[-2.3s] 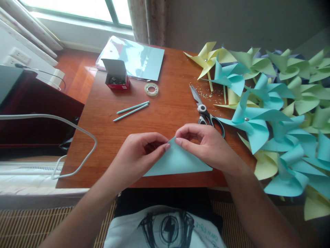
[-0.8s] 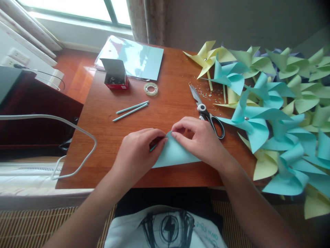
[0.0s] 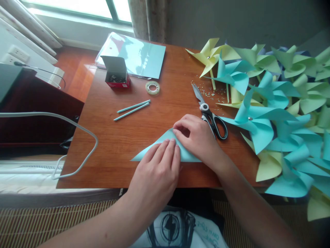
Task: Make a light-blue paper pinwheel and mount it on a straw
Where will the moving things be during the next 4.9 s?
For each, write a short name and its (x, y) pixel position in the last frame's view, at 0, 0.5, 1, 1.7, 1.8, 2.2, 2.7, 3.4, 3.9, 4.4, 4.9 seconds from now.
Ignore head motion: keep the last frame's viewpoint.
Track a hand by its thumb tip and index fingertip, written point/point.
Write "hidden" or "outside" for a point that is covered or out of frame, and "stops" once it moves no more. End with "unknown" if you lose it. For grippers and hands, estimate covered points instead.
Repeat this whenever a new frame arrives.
light-blue square paper sheet: (169, 143) (169, 143) (170, 145) (170, 145) (170, 146) (171, 144) (171, 145) (170, 152) (171, 151) (172, 149) (182, 148)
left hand: (175, 163)/(179, 146) (175, 165)/(179, 146) (182, 177)/(181, 153) (187, 201)/(195, 162) (186, 200)/(194, 161) (184, 194)/(188, 158) (184, 193)/(194, 161) (148, 192)/(147, 167) (145, 198)/(133, 168) (164, 195)/(164, 169) (165, 179)/(167, 168)
right hand: (176, 129)/(174, 132) (174, 131)/(172, 135) (173, 131)/(171, 134) (173, 131)/(171, 133) (173, 131)/(171, 133) (194, 158)/(189, 147) (203, 173)/(197, 161) (194, 177)/(194, 161) (199, 169)/(196, 160) (190, 156)/(192, 146) (204, 157)/(204, 158)

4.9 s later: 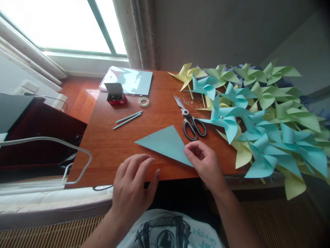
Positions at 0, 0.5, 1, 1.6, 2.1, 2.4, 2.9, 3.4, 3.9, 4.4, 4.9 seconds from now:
light-blue square paper sheet: (168, 144) (173, 136) (187, 154) (187, 158) (190, 161) (190, 162) (189, 163) (186, 158) (182, 164) (183, 162) (184, 160)
left hand: (156, 170)/(156, 160) (168, 151)/(169, 151) (177, 156)/(178, 155) (176, 153)/(173, 155) (180, 158)/(177, 161) (180, 161)/(178, 162) (180, 165)/(181, 156) (179, 163)/(178, 153) (175, 159)/(175, 152) (176, 161)/(174, 159) (175, 159)/(173, 160)
right hand: (184, 149)/(186, 150) (182, 158)/(182, 159) (198, 148)/(203, 129) (193, 151)/(194, 137) (192, 141)/(192, 132) (186, 145)/(188, 131) (185, 146)/(184, 132) (189, 143)/(187, 132) (180, 162)/(175, 154) (181, 161)/(176, 157) (188, 149)/(185, 151)

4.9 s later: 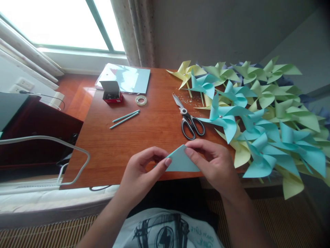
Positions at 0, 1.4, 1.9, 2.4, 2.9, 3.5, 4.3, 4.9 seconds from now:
light-blue square paper sheet: (180, 161) (177, 165) (174, 155) (170, 146) (168, 138) (161, 126) (171, 100) (166, 102)
black-and-white scissors: (185, 115) (185, 115) (185, 115) (185, 115) (185, 115) (185, 116) (202, 116) (190, 117)
left hand: (172, 160)/(170, 161) (168, 159)/(167, 163) (164, 152)/(162, 157) (151, 140)/(150, 137) (174, 146)/(172, 145) (162, 128)/(162, 126) (173, 102)/(172, 103) (169, 104)/(169, 102)
right hand: (185, 150)/(182, 152) (181, 151)/(180, 155) (183, 153)/(184, 162) (186, 151)/(187, 163) (182, 149)/(179, 158) (190, 131)/(191, 124) (191, 132)/(196, 134) (184, 132)/(194, 127)

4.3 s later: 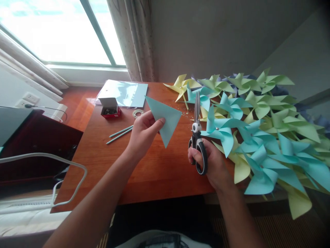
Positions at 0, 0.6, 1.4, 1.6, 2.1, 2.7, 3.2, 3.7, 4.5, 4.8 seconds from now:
black-and-white scissors: (196, 133) (186, 132) (185, 133) (185, 133) (185, 133) (185, 133) (185, 133) (185, 134) (187, 132) (189, 132)
right hand: (187, 149)/(192, 150) (181, 147)/(191, 141) stops

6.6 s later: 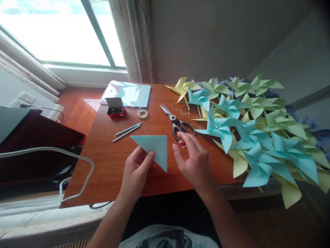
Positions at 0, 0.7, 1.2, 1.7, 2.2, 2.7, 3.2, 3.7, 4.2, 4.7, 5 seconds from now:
light-blue square paper sheet: (155, 147) (168, 155) (174, 159) (179, 159) (182, 162) (183, 159) (178, 161) (172, 159) (173, 160) (176, 171) (175, 170)
left hand: (158, 152)/(157, 153) (176, 169)/(173, 156) (168, 161)/(145, 134) (169, 170)/(178, 152) (183, 191)/(182, 153) (172, 180)/(178, 152) (154, 154)/(150, 156) (150, 153)/(147, 153) (150, 159)/(148, 149) (162, 191)/(162, 179) (161, 192)/(164, 180)
right hand: (176, 144)/(176, 132) (176, 171)/(175, 154) (189, 167)/(182, 151) (185, 176)/(179, 155) (187, 180)/(180, 157) (190, 167)/(183, 157) (201, 160)/(196, 152) (196, 155)/(192, 150) (198, 151)/(195, 145) (190, 137)/(186, 134) (185, 134)/(182, 131)

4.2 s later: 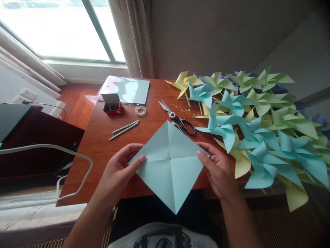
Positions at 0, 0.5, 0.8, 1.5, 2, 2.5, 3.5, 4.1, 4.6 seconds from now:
light-blue square paper sheet: (170, 160) (173, 172) (172, 171) (169, 171) (148, 139) (137, 124) (149, 110) (150, 114) (151, 114)
black-and-white scissors: (174, 118) (174, 118) (174, 118) (174, 118) (174, 118) (193, 114) (183, 163) (181, 161) (180, 161)
left hand: (146, 159)/(144, 148) (157, 194)/(159, 180) (157, 195)/(161, 181) (159, 196)/(161, 191) (150, 161)/(141, 173) (148, 151)/(143, 161) (163, 130)/(161, 134) (166, 132)/(163, 139) (167, 133)/(164, 139)
right hand: (197, 151)/(194, 144) (189, 136)/(185, 133) (183, 133)/(180, 129) (182, 129)/(179, 129) (178, 129)/(181, 124) (195, 133)/(184, 132) (177, 186)/(180, 185) (187, 180)/(182, 180) (185, 178)/(181, 181)

